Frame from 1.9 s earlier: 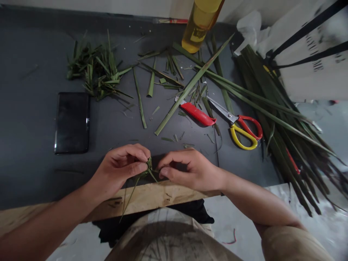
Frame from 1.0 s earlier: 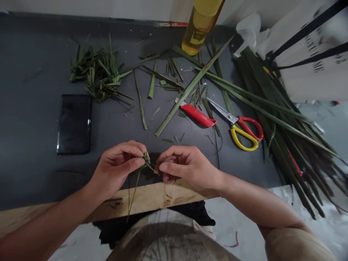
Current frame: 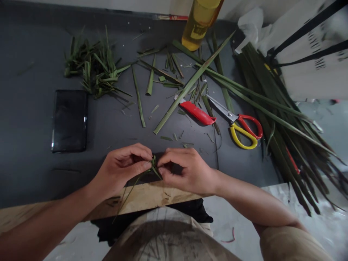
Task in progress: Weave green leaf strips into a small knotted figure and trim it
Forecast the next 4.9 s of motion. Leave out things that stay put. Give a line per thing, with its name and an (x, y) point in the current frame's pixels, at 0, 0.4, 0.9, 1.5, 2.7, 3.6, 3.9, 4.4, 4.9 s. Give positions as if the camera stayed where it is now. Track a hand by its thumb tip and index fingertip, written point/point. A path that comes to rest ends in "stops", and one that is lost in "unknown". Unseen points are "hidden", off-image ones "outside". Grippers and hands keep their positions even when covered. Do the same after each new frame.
right hand: (161, 169)/(158, 174) (162, 170)/(159, 176) (161, 172)/(159, 178) (160, 174)/(159, 178) (161, 171)/(159, 177) (159, 172)/(156, 179) (158, 176)/(159, 179) (161, 173)/(161, 178) (160, 167)/(159, 171)

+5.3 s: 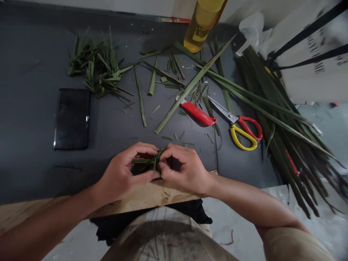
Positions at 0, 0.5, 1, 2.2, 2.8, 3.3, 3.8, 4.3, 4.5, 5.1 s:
woven green leaf figure: (156, 159) (155, 162) (155, 161) (155, 159) (152, 161) (155, 164) (154, 165) (157, 171) (158, 172) (155, 170)
left hand: (157, 171)/(156, 157) (155, 173)/(153, 162) (150, 166)/(151, 168) (155, 162)/(154, 157) (151, 161)/(149, 156) (155, 171)/(150, 168) (154, 173)/(151, 171) (157, 176)/(159, 174) (157, 177)/(159, 174) (153, 174)/(157, 171)
right hand: (162, 163)/(161, 168) (159, 166)/(160, 171) (160, 166)/(161, 171) (160, 159)/(160, 163) (160, 159)/(158, 157) (155, 163)/(160, 165) (152, 166)/(160, 168) (154, 182)/(163, 176) (155, 181)/(163, 177) (158, 173)/(155, 162)

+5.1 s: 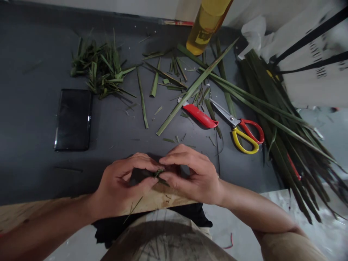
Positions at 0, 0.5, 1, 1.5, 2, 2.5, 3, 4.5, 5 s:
left hand: (155, 176)/(159, 174) (156, 167)/(151, 162) (149, 164)/(154, 166) (148, 161)/(152, 164) (150, 162)/(156, 165) (149, 163)/(154, 167) (151, 163)/(152, 163) (154, 164)/(156, 163) (154, 163)/(157, 166)
right hand: (161, 176)/(159, 166) (155, 170)/(154, 164) (153, 170)/(157, 166) (156, 162)/(155, 163) (158, 160)/(156, 163) (160, 163)/(157, 165) (162, 161)/(159, 164) stops

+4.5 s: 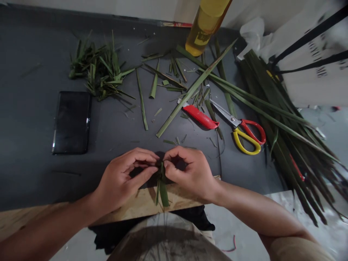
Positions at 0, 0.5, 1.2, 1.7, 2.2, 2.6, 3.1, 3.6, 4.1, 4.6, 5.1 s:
left hand: (154, 166)/(156, 165) (154, 165)/(157, 168) (150, 164)/(156, 167) (150, 165)/(154, 169) (151, 166)/(156, 171) (151, 165)/(157, 170) (155, 171)/(157, 170) (157, 171)/(155, 163) (159, 174)/(157, 162) (158, 170)/(160, 164) (161, 173)/(161, 169)
right hand: (166, 163)/(162, 167) (165, 162)/(160, 165) (165, 163)/(157, 164) (165, 164)/(160, 168) (164, 164)/(161, 169) (163, 166)/(161, 168) (161, 170)/(161, 171) (163, 166)/(162, 172) (167, 164)/(164, 172) (166, 166)/(163, 173) (160, 164)/(158, 163)

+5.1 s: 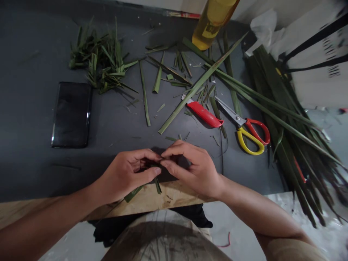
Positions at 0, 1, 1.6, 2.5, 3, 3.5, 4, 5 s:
woven green leaf figure: (157, 165) (159, 165) (158, 162) (159, 165) (160, 167) (160, 170) (161, 176) (161, 175)
left hand: (163, 170)/(162, 166) (161, 169)/(161, 161) (159, 166)/(160, 160) (158, 169)/(161, 164) (156, 168)/(160, 167) (161, 173)/(162, 170) (161, 177)/(158, 177) (160, 173)/(169, 176)
right hand: (162, 161)/(160, 160) (166, 161)/(165, 164) (168, 165)/(166, 168) (159, 169)/(167, 166) (163, 164)/(163, 166) (168, 170)/(169, 175) (159, 178)/(165, 176) (161, 163)/(163, 159)

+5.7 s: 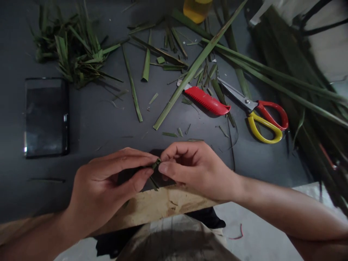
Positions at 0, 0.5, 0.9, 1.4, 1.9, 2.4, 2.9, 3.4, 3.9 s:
woven green leaf figure: (156, 166) (155, 165) (156, 165) (153, 166) (154, 171) (157, 176) (152, 175) (154, 171) (153, 172)
left hand: (149, 170)/(159, 166) (152, 171)/(158, 164) (149, 170)/(157, 166) (152, 167)/(158, 167) (155, 175)/(157, 174) (157, 179)/(161, 175) (156, 175)/(159, 175) (155, 174)/(157, 172) (149, 170)/(155, 175)
right hand: (150, 175)/(162, 172) (156, 169)/(158, 172) (160, 167)/(157, 173) (156, 171)/(153, 174) (158, 175)/(154, 172) (160, 179)/(159, 179) (159, 178)/(154, 179) (160, 172)/(158, 170) (156, 175)/(154, 175)

